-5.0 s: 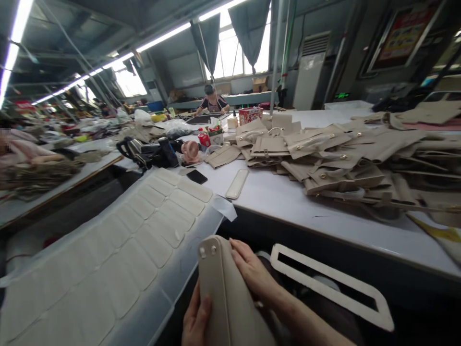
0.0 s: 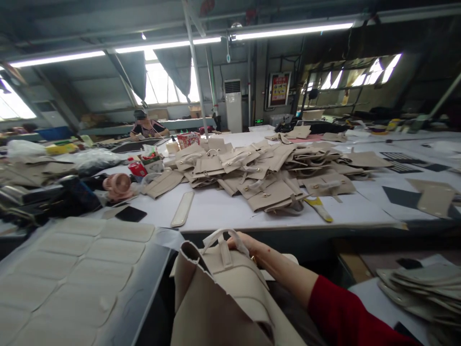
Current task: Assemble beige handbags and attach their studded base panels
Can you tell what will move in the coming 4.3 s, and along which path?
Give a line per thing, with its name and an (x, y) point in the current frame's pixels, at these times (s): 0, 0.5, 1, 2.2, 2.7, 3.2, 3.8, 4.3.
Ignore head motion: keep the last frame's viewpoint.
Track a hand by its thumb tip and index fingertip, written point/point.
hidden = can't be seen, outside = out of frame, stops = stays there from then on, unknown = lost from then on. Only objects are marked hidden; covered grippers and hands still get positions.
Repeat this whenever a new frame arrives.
beige open-bottomed handbag shell: (227, 298) (269, 292) (305, 287) (254, 272) (257, 270) (263, 257) (262, 257) (257, 258)

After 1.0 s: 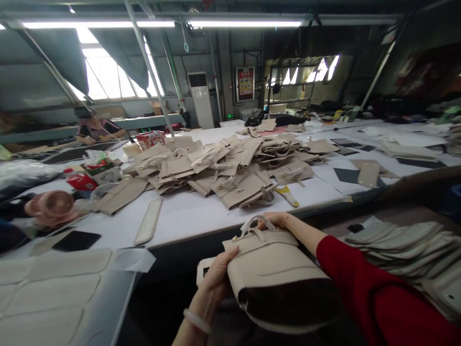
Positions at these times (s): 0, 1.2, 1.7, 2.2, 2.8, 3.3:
beige open-bottomed handbag shell: (277, 277) (229, 275) (233, 271) (237, 258) (236, 257) (231, 260)
left hand: (239, 249)/(246, 250) (198, 256)/(201, 262) (204, 253)/(206, 256) (191, 254)/(199, 269) (193, 272)/(191, 288) (201, 273)/(197, 292)

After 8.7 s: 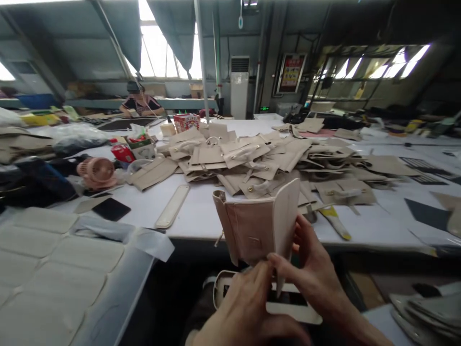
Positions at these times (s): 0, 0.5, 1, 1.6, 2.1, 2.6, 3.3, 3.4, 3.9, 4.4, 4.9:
beige open-bottomed handbag shell: (267, 300) (267, 300) (267, 300) (254, 313) (256, 314) (258, 316) (263, 318) (264, 320) (260, 317) (262, 318) (259, 314)
beige divider insert with white oval base: (263, 226) (273, 254) (263, 265) (271, 279) (266, 289) (265, 291) (267, 290) (267, 291) (264, 290) (266, 295) (268, 294)
left hand: (303, 330)/(286, 274) (230, 259)/(227, 232) (225, 278)/(224, 261) (209, 286)/(216, 275) unknown
right hand: (272, 249)/(289, 211) (284, 278)/(293, 227) (278, 286)/(280, 238) (270, 287)/(258, 257) (267, 305)/(250, 276) (269, 314)/(250, 289) (259, 301)/(249, 282) (258, 302)/(248, 283) (258, 302)/(248, 282) (247, 301)/(235, 283) (236, 307)/(225, 288)

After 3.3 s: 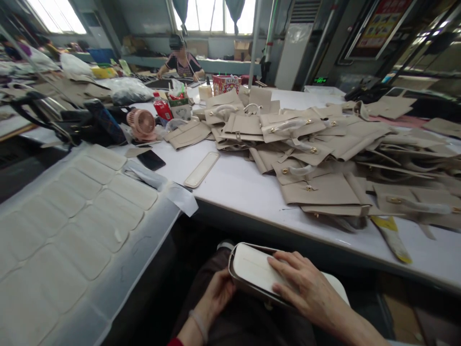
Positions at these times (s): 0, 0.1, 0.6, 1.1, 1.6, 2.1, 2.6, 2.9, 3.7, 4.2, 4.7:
beige open-bottomed handbag shell: (272, 298) (273, 299) (271, 296) (273, 298) (275, 297) (276, 297) (280, 297) (284, 298) (283, 299) (287, 298) (288, 299)
left hand: (237, 268)/(240, 256) (242, 273)/(246, 259) (248, 260)/(262, 260) (229, 254)/(238, 251) (231, 248)/(244, 250) (230, 249)/(246, 254) (239, 257)/(240, 250) (236, 258)/(241, 259) (232, 250)/(240, 246) (238, 253)/(236, 262) (238, 252)/(225, 268)
right hand: (276, 285)/(267, 263) (275, 285)/(267, 263) (273, 284)/(266, 262) (262, 279)/(253, 259) (250, 280)/(243, 259) (248, 279)/(242, 263) (247, 278)/(242, 261) (246, 278)/(242, 259) (249, 277)/(244, 259) stops

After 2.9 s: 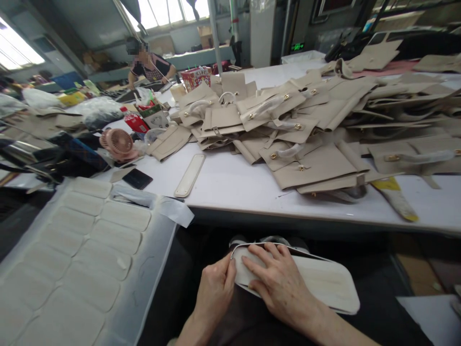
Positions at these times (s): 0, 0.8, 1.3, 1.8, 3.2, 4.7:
left hand: (235, 261)/(243, 260) (232, 252)/(241, 245) (237, 256)/(238, 264) (237, 255)/(226, 274) (233, 252)/(246, 250) (238, 257)/(248, 253)

